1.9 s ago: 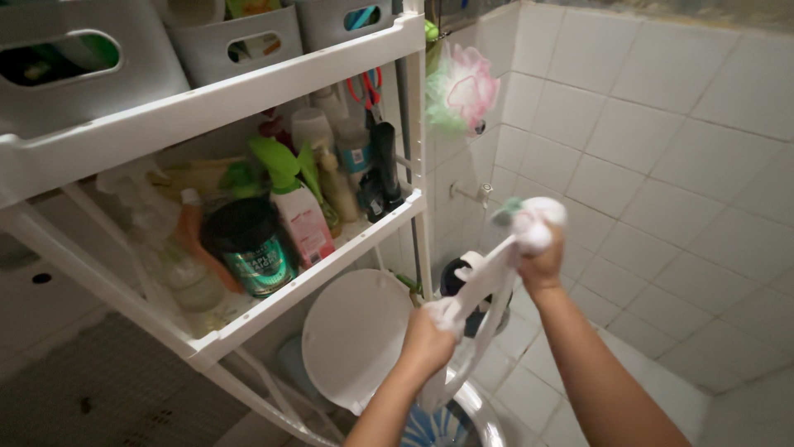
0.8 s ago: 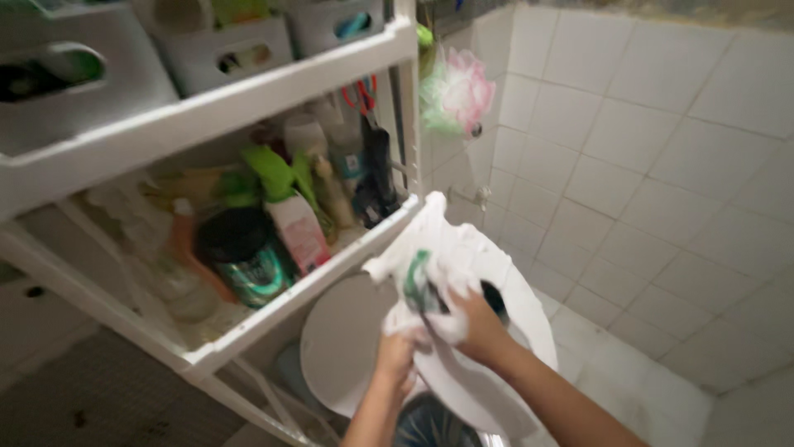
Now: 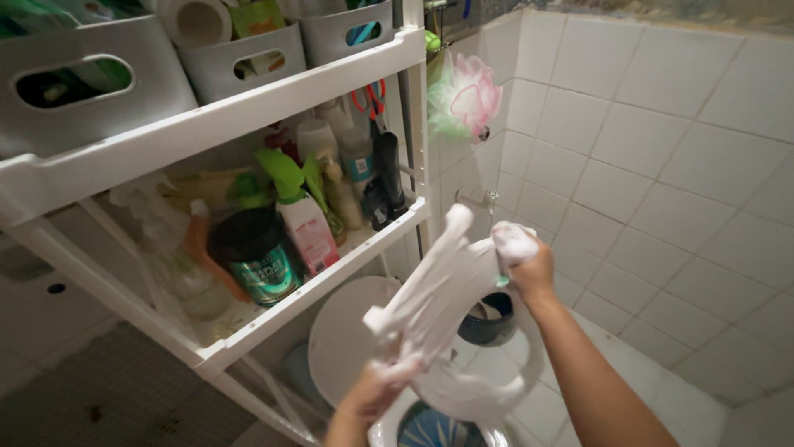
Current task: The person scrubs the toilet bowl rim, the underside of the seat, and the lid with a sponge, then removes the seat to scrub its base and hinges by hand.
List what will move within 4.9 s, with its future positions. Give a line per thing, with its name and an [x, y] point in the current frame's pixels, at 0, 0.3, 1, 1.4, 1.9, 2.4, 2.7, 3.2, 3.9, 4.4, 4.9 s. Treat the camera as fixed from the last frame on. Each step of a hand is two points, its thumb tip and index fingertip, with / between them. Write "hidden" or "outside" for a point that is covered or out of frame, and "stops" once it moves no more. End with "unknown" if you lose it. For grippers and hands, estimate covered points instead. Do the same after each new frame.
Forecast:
white toilet seat: [462, 323] [486, 331] [487, 316] [488, 317] [490, 314] [493, 303] [494, 302] [474, 331] [446, 344] [440, 322] [490, 326]
green soapy sponge: [506, 258] [498, 260] [451, 279] [594, 247] [542, 209] [490, 217] [426, 290] [526, 234] [537, 271] [456, 371] [517, 252]
left hand: [405, 360]/[401, 331] [408, 384]/[417, 352] [432, 357]/[439, 323] [413, 373]/[419, 330] [404, 375]/[409, 337] [422, 379]/[416, 331] [415, 363]/[411, 321] [415, 356]/[411, 349] [378, 360]/[382, 349] [370, 358]/[370, 346] [424, 370]/[430, 369]
right hand: [504, 245]/[500, 228] [487, 247]/[486, 235] [443, 283]/[449, 265] [595, 238]/[593, 238] [493, 256]/[498, 239] [459, 250]/[463, 226] [451, 265]/[455, 245] [485, 250]/[494, 227] [496, 295]/[513, 267] [441, 410]/[444, 376] [487, 298]/[520, 272]

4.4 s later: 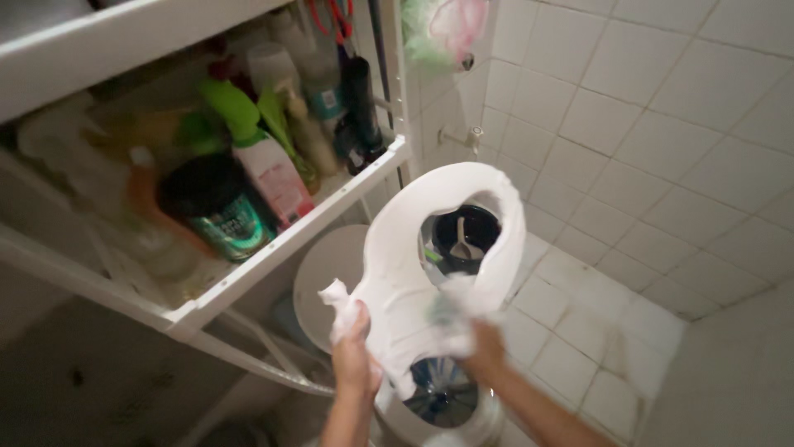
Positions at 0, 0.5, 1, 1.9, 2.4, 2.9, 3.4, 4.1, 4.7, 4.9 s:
white toilet seat: [434, 267] [488, 270] [448, 274] [467, 284] [463, 261] [466, 286] [423, 283] [439, 334] [407, 324] [398, 343]
green soapy sponge: [449, 313] [517, 192] [558, 184] [473, 203] [486, 208] [493, 208] [436, 330] [497, 265] [463, 274] [462, 294]
left hand: [362, 304]/[361, 292] [418, 315]/[424, 313] [360, 323]/[363, 314] [464, 281]/[456, 280] [450, 292]/[453, 274] [433, 285]/[443, 285] [366, 290]/[385, 282] [350, 350]/[383, 339] [340, 355]/[369, 347] [313, 376]/[346, 358]
right hand: [434, 350]/[437, 318] [483, 241]/[518, 213] [548, 184]/[562, 174] [470, 200]/[464, 198] [484, 186]/[465, 190] [492, 188]/[484, 190] [446, 319]/[450, 301] [467, 275]/[472, 266] [448, 277]/[447, 271] [447, 290]/[451, 276]

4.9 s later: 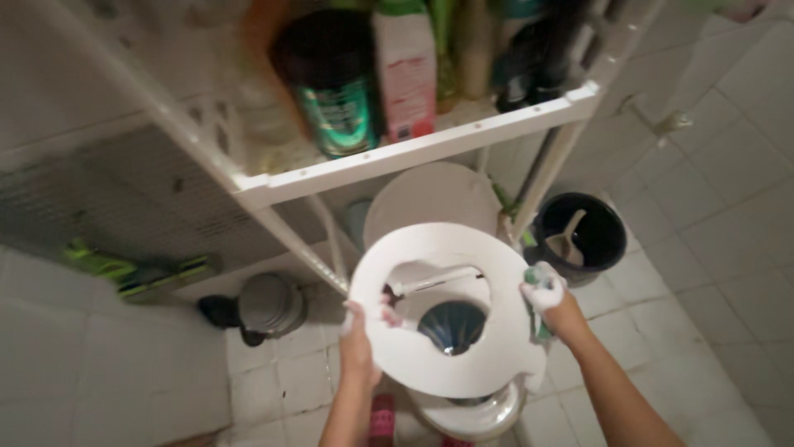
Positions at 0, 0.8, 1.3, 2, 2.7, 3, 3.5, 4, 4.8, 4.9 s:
white toilet seat: [444, 310] [473, 298] [381, 313] [406, 327] [351, 353] [393, 361] [490, 368] [585, 367] [714, 269] [721, 266]
green soapy sponge: [537, 298] [572, 313] [493, 315] [521, 357] [461, 351] [500, 368] [562, 388] [657, 409] [739, 305] [737, 296]
left hand: [350, 299]/[387, 297] [376, 300]/[372, 280] [380, 314]/[381, 296] [396, 342]/[395, 333] [356, 351]/[355, 346] [376, 335]/[378, 333] [451, 346]/[453, 346] [533, 372]/[532, 367] [637, 305]/[646, 313] [644, 298]/[646, 304]
right hand: [524, 285]/[535, 272] [547, 303]/[554, 291] [483, 325]/[483, 304] [506, 337]/[527, 332] [466, 332]/[456, 329] [504, 363]/[492, 354] [562, 393]/[558, 381] [631, 387]/[626, 387] [700, 304]/[700, 302] [705, 296]/[703, 296]

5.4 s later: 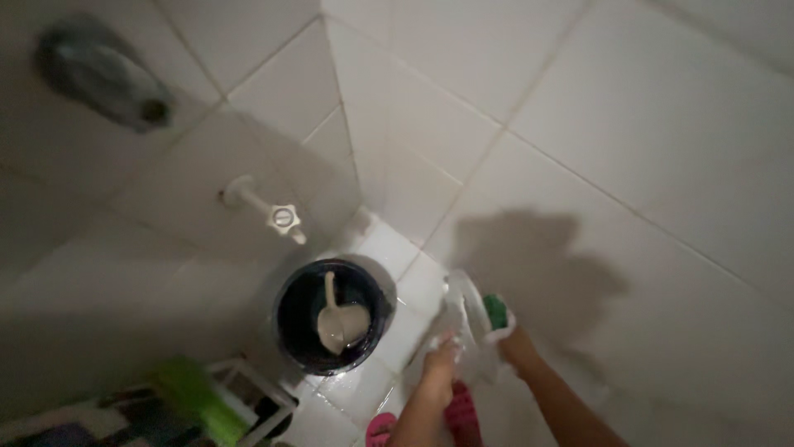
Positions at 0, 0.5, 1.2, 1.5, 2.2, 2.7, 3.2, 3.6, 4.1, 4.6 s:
white toilet seat: [462, 325] [455, 299] [435, 291] [458, 390] [458, 390] [458, 390] [458, 390] [458, 390] hidden hidden
green soapy sponge: [495, 313] [464, 305] [445, 303] [415, 318] [372, 407] outside outside outside outside outside
left hand: [452, 350]/[452, 338] [445, 363]/[445, 355] [427, 352]/[426, 338] [391, 348]/[386, 338] outside outside outside outside outside outside
right hand: [484, 334]/[489, 312] [466, 316]/[475, 302] [448, 303]/[461, 291] [419, 308]/[407, 314] [375, 402]/[371, 396] outside/[323, 440] outside outside outside outside

